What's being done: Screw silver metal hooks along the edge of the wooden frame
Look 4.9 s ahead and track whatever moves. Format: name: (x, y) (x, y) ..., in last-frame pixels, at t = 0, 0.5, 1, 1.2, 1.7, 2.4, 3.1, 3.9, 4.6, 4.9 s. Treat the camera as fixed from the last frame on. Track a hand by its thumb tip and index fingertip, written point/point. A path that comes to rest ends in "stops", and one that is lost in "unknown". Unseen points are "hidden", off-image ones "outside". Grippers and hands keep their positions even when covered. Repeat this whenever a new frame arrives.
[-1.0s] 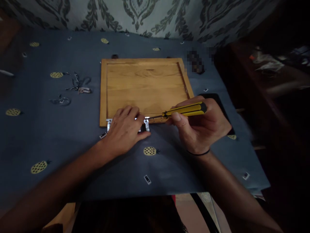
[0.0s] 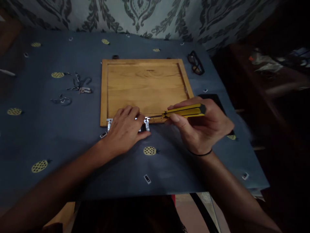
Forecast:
yellow and black screwdriver: (178, 112) (179, 113) (175, 113) (174, 112) (189, 112) (177, 113) (174, 115) (185, 111) (176, 116) (177, 111)
right hand: (167, 114)/(175, 111) (169, 115)/(174, 109) (163, 117)/(168, 110) (164, 118)/(166, 108) (179, 113)/(187, 108) (169, 115)/(173, 112) (162, 120)/(165, 104) (175, 110)/(180, 107) (165, 116)/(168, 114) (165, 115)/(169, 109)

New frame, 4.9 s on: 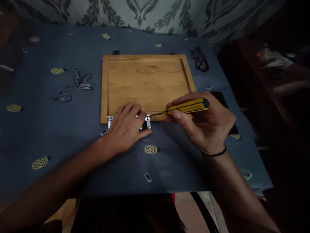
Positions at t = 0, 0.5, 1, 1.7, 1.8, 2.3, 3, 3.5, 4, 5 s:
yellow and black screwdriver: (180, 108) (171, 121) (188, 113) (180, 115) (179, 115) (180, 110) (176, 113) (190, 110) (181, 110) (176, 113)
right hand: (167, 112)/(171, 106) (158, 124)/(160, 120) (174, 111)/(182, 109) (165, 115)/(173, 114) (164, 116)/(174, 114) (166, 111)/(168, 105) (162, 117)/(163, 113) (177, 109)/(179, 107) (171, 111)/(171, 108) (158, 114)/(168, 114)

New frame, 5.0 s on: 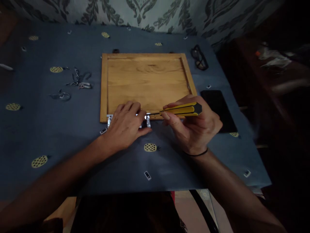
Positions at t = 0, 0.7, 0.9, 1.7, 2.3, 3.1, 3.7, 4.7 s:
yellow and black screwdriver: (175, 111) (183, 110) (181, 109) (177, 111) (175, 109) (182, 107) (178, 107) (176, 107)
right hand: (158, 112)/(167, 112) (171, 107)/(172, 107) (168, 109)/(171, 107) (163, 118)/(162, 114) (158, 115)/(160, 112) (169, 109)/(170, 108) (163, 110)/(165, 109) (162, 113)/(161, 110)

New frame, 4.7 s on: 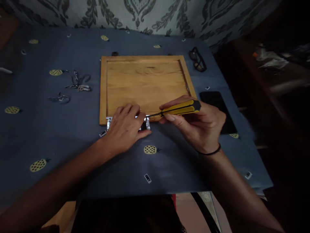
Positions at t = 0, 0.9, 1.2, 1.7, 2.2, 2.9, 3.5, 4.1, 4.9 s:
yellow and black screwdriver: (175, 109) (175, 110) (173, 108) (172, 106) (173, 107) (184, 111) (158, 96) (154, 95) (154, 95)
right hand: (161, 115)/(160, 112) (160, 116)/(161, 111) (160, 116)/(160, 114) (155, 112)/(160, 111) (159, 115)/(160, 114) (174, 111)/(173, 111) (164, 103)/(151, 98) (157, 122)/(148, 117) (133, 102)/(126, 101)

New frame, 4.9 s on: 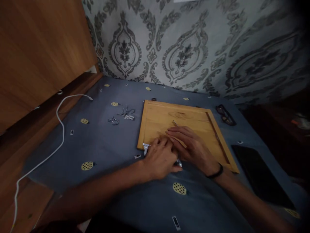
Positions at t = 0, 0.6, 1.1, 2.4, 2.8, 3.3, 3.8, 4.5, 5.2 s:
left hand: (181, 167)/(175, 151) (178, 165)/(173, 153) (181, 168)/(174, 154) (114, 116)/(113, 112) (115, 114)/(113, 110) (125, 127)/(124, 129) (153, 138)/(153, 138) (182, 152)/(184, 152) (182, 154)/(187, 156)
right hand: (171, 139)/(165, 136) (187, 163)/(177, 153) (189, 163)/(176, 155) (192, 163)/(179, 155) (191, 163)/(177, 154) (191, 163)/(177, 155) (190, 163)/(177, 155) (187, 163)/(179, 154) (189, 162)/(180, 155)

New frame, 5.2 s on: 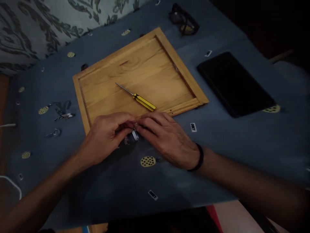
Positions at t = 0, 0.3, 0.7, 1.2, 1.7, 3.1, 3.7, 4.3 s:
yellow and black screwdriver: (137, 98) (137, 98) (137, 98) (137, 98) (137, 98) (138, 99) (152, 83) (150, 96)
left hand: (132, 127)/(137, 127) (132, 128)/(136, 129) (132, 129)/(137, 131) (136, 128)/(134, 123) (138, 141)/(126, 125) (140, 140)/(130, 129) stops
right hand: (141, 133)/(135, 128) (141, 133)/(134, 127) (142, 133)/(134, 128) (142, 133)/(135, 127) (141, 134)/(135, 128) (149, 115)/(144, 104) (145, 82)/(150, 79) (135, 100)/(141, 96)

